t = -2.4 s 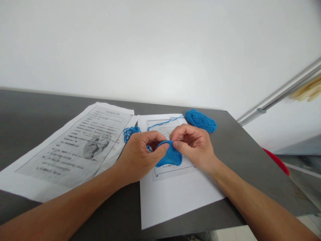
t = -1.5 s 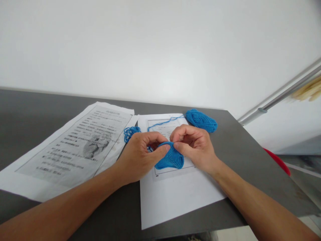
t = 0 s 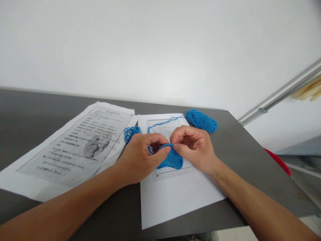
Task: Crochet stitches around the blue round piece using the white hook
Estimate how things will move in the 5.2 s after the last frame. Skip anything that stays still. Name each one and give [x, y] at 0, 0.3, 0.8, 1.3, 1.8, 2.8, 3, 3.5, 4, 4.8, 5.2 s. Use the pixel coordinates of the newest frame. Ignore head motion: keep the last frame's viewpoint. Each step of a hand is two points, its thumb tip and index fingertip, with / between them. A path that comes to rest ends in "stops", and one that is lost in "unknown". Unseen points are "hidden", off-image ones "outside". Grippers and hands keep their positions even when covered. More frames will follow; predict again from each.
right hand: [173, 146]/[175, 146] [172, 147]/[175, 146] [173, 145]/[175, 145] [176, 140]/[177, 141] [175, 141]/[176, 141] [175, 142]/[175, 143] [174, 143]/[175, 143] [173, 143]/[175, 143] [172, 144]/[174, 144] [171, 145]/[173, 145] [173, 143]/[174, 143]

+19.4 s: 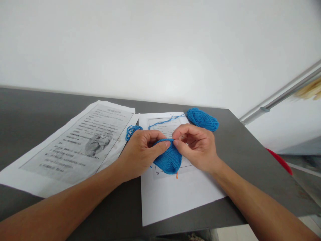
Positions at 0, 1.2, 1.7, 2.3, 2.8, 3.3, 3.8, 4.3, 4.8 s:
blue round crochet piece: [167, 156] [167, 159] [168, 149] [163, 146] [163, 148] [163, 149] [163, 150] stops
left hand: [171, 143]/[166, 152] [171, 145]/[166, 155] [171, 149]/[168, 146] [166, 138]/[164, 135] [167, 139]/[165, 137] [168, 140]/[167, 138] [168, 141]/[167, 139] [168, 143]/[168, 141] [168, 143]/[168, 142]
right hand: [174, 142]/[175, 143] [173, 142]/[174, 145] [178, 135]/[178, 138] [174, 135]/[176, 137] [174, 138]/[175, 138] [173, 138]/[176, 140] [173, 139]/[175, 139] [174, 140]/[175, 141] [174, 141]/[175, 142]

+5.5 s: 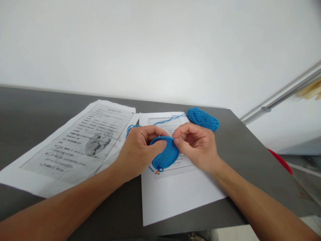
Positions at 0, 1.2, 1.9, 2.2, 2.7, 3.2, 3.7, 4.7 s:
blue round crochet piece: [165, 153] [165, 153] [165, 154] [166, 153] [168, 142] [166, 144] stops
right hand: [174, 142]/[175, 141] [173, 141]/[174, 141] [173, 141]/[174, 143] [175, 140]/[175, 143] [180, 133]/[181, 136] [178, 135]/[180, 138] stops

